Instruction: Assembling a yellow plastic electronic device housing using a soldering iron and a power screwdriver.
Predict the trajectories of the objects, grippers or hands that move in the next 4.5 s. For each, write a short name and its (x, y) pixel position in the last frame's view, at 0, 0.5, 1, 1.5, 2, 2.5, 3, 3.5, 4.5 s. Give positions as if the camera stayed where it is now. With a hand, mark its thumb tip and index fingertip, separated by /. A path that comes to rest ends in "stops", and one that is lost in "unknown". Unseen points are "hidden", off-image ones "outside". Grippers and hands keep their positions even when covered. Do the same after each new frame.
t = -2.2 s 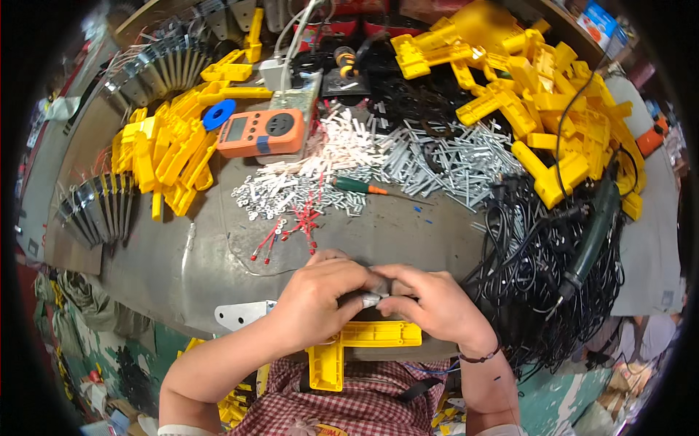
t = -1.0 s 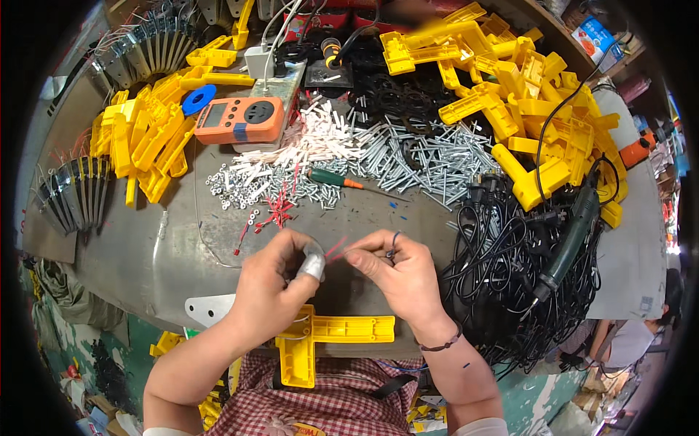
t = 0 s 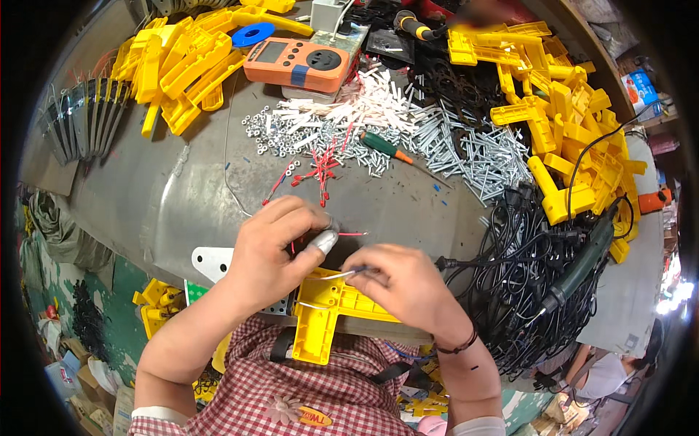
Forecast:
yellow housing half with metal heating plate and wires: (323, 298) (327, 307) (325, 283) (325, 283) (325, 283) (325, 283) (325, 283) (325, 283) (328, 268)
black power cord: (446, 264) (458, 267) (460, 257) (452, 255) (449, 257) (444, 261) (454, 260) (450, 242) (449, 244)
left hand: (321, 241)/(318, 226) (318, 283)/(319, 267) (329, 288)/(334, 267) (312, 252)/(309, 239) (312, 254)/(315, 233) (314, 255)/(321, 213) (319, 254)/(317, 206) (321, 255)/(310, 207) (285, 272)/(295, 246)
right hand: (351, 283)/(350, 271) (359, 275)/(360, 266) (369, 278)/(365, 262) (359, 249)/(351, 235) (343, 246)/(346, 234) (347, 257)/(355, 245) (347, 252)/(348, 241) (344, 249)/(349, 233) (342, 230)/(343, 214)

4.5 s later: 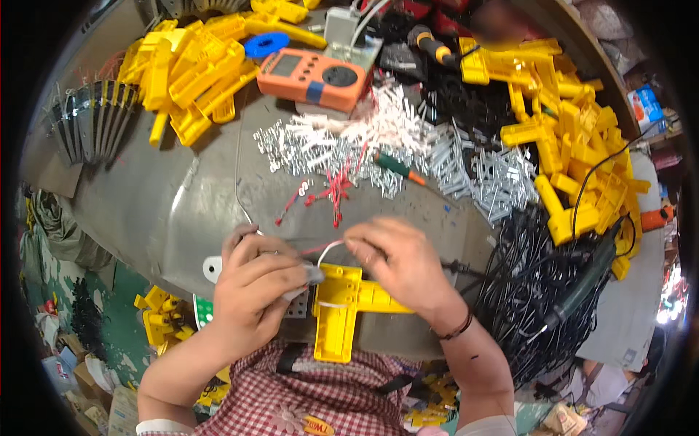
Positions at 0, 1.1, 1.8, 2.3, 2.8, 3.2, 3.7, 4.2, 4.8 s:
yellow housing half with metal heating plate and wires: (340, 292) (339, 310) (341, 300) (340, 301) (345, 310) (343, 307) (345, 305) (345, 304) (338, 299)
thin silver solder wire: (244, 211) (244, 211) (244, 211) (244, 211) (244, 211) (244, 211) (244, 211) (244, 211) (264, 207)
black power cord: (455, 267) (452, 281) (456, 285) (452, 283) (447, 286) (461, 288) (453, 292) (459, 292) (449, 293)
left hand: (295, 293)/(306, 269) (326, 301)/(335, 282) (328, 288)/(331, 271) (323, 288)/(328, 265) (334, 302)/(349, 282) (330, 296)/(347, 261) (336, 293)/(342, 264) (330, 287)/(324, 240) (255, 236)/(267, 221)
right hand: (351, 252)/(353, 236) (354, 295)/(360, 282) (365, 283)/(368, 270) (359, 285)/(360, 273) (352, 286)/(352, 279) (370, 278)/(371, 267) (356, 283)/(356, 277) (356, 292)/(359, 275) (389, 214)/(397, 205)

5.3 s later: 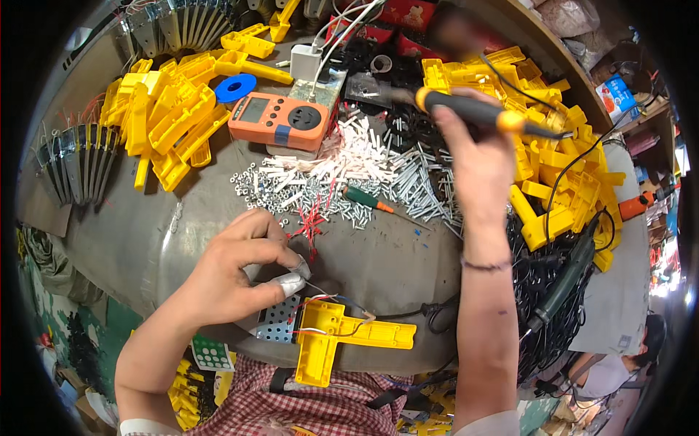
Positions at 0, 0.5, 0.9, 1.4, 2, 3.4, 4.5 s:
black and yellow soldering iron: (467, 109) (427, 177) (424, 172) (454, 191) (411, 207) (420, 84) (397, 79)
thin silver solder wire: (309, 283) (311, 282) (315, 280) (307, 331) (316, 329) (235, 268) (235, 268)
black power cord: (430, 311) (430, 311) (430, 311) (430, 311) (430, 311) (430, 311) (451, 311)
left hand: (286, 285)/(292, 266) (286, 286)/(290, 265) (290, 282)/(297, 264) (287, 332)/(288, 315) (293, 334)/(298, 317) (278, 357)/(283, 294) (311, 312)/(316, 301)
right hand: (442, 105)/(450, 98) (431, 148)/(419, 155) (429, 147)/(418, 156) (467, 163)/(449, 175) (415, 182)/(405, 191) (407, 94)/(418, 81) (354, 308)/(350, 298)

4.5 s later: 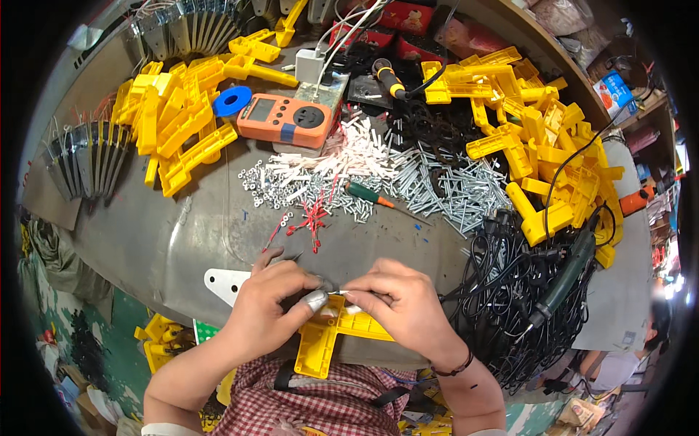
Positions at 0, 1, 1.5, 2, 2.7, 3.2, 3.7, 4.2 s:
yellow housing half with metal heating plate and wires: (325, 320) (328, 317) (322, 317) (326, 315) (323, 314) (322, 313) (323, 287) (325, 311)
green and orange hand screwdriver: (369, 195) (369, 195) (369, 195) (369, 193) (422, 272) (420, 320) (422, 243) (420, 191)
black power cord: (446, 298) (441, 300) (432, 303) (413, 303) stops
left hand: (312, 303)/(316, 291) (322, 332)/(310, 314) (309, 334)/(316, 320) (315, 325)/(315, 323) (322, 335)/(328, 323) (321, 354)/(325, 337) (414, 360)/(413, 312) (361, 369)/(356, 318)
right hand: (352, 297)/(349, 288) (354, 318)/(352, 307) (342, 323)/(344, 316) (381, 192)/(382, 183) (407, 267)/(407, 273) (438, 302)/(402, 341) (326, 325)/(330, 344) (430, 211)/(465, 158)

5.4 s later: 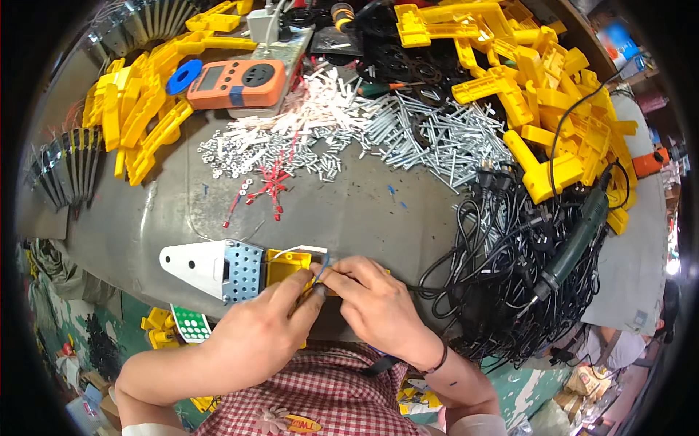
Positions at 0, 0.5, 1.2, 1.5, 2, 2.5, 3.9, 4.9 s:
yellow housing half with metal heating plate and wires: (292, 272) (286, 273) (278, 278) (304, 270) (296, 275) (295, 277) (255, 265) (258, 268)
yellow housing cover: (545, 174) (545, 174) (539, 158) (553, 173) (412, 185) (471, 242) (327, 266) (294, 273)
black power cord: (418, 290) (388, 285) (390, 277) stops
left hand: (295, 328)/(317, 289) (287, 337)/(293, 313) (276, 350)/(279, 313) (291, 347)/(298, 311) (282, 343)/(293, 313) (281, 343)/(290, 315) (318, 284)/(318, 249) (265, 350)/(266, 334)
right hand: (343, 302)/(326, 274) (318, 289)/(294, 259) (525, 175)/(522, 163) (566, 195)/(545, 161) (411, 204)/(424, 163) (451, 242)/(419, 229) (342, 196)/(340, 184) (315, 355)/(315, 342)

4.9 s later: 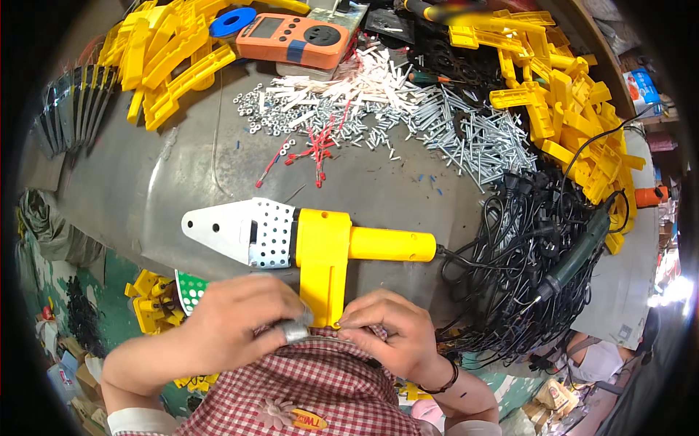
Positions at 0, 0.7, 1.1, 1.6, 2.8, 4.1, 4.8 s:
yellow housing half with metal heating plate and wires: (297, 238) (303, 237) (306, 239) (287, 241) (280, 228) (290, 259) (293, 240)
yellow housing cover: (336, 246) (333, 246) (337, 245) (328, 249) (316, 236) (323, 264) (319, 246)
left hand: (292, 329)/(300, 311) (297, 340)/(304, 324) (337, 275)/(332, 206) (368, 164)/(375, 155) (381, 272)/(420, 239) (345, 232)/(380, 226) (335, 232)/(354, 226)
right hand: (345, 336)/(347, 322) (343, 212)/(326, 188) (380, 211)/(368, 182) (426, 203)/(428, 193) (451, 168)/(460, 159) (358, 294)/(357, 269) (403, 286)/(414, 270)

